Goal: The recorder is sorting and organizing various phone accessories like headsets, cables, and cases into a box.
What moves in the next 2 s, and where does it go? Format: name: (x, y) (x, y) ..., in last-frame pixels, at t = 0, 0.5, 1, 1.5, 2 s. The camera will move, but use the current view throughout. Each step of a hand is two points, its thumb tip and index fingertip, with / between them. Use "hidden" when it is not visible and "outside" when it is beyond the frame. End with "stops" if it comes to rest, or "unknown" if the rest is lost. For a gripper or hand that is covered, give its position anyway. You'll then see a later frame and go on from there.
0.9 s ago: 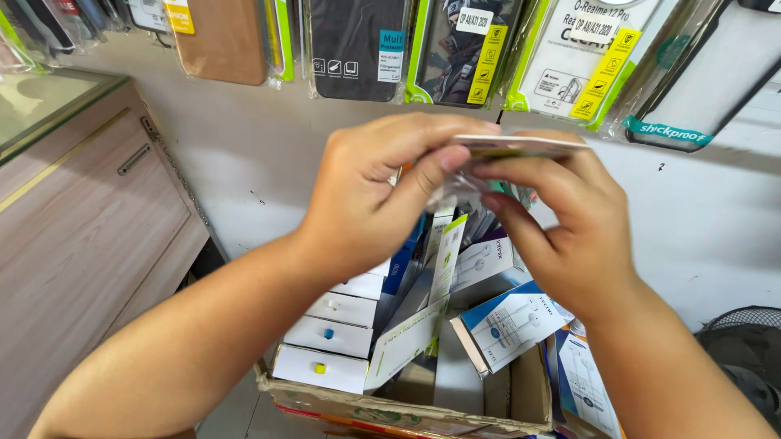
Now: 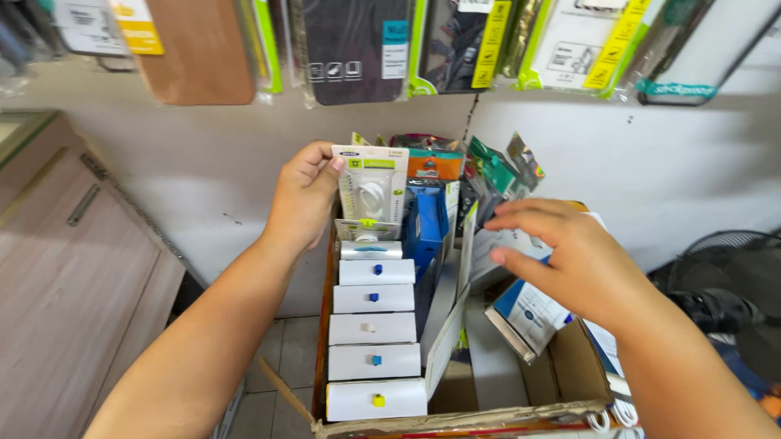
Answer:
white and green blister pack with cable: (371, 190) (381, 218) (398, 220) stops
blue and white earphone box: (532, 311) (552, 292) (631, 265) (502, 319) (502, 319)
left hand: (347, 161)/(355, 161) (354, 198)/(361, 198) (335, 216)/(339, 211) (372, 237)/(378, 226) (462, 335)/(470, 308)
right hand: (496, 271)/(484, 226) (526, 367)/(497, 287) (665, 289)/(700, 206) (689, 332)/(665, 300) (629, 365)/(639, 335)

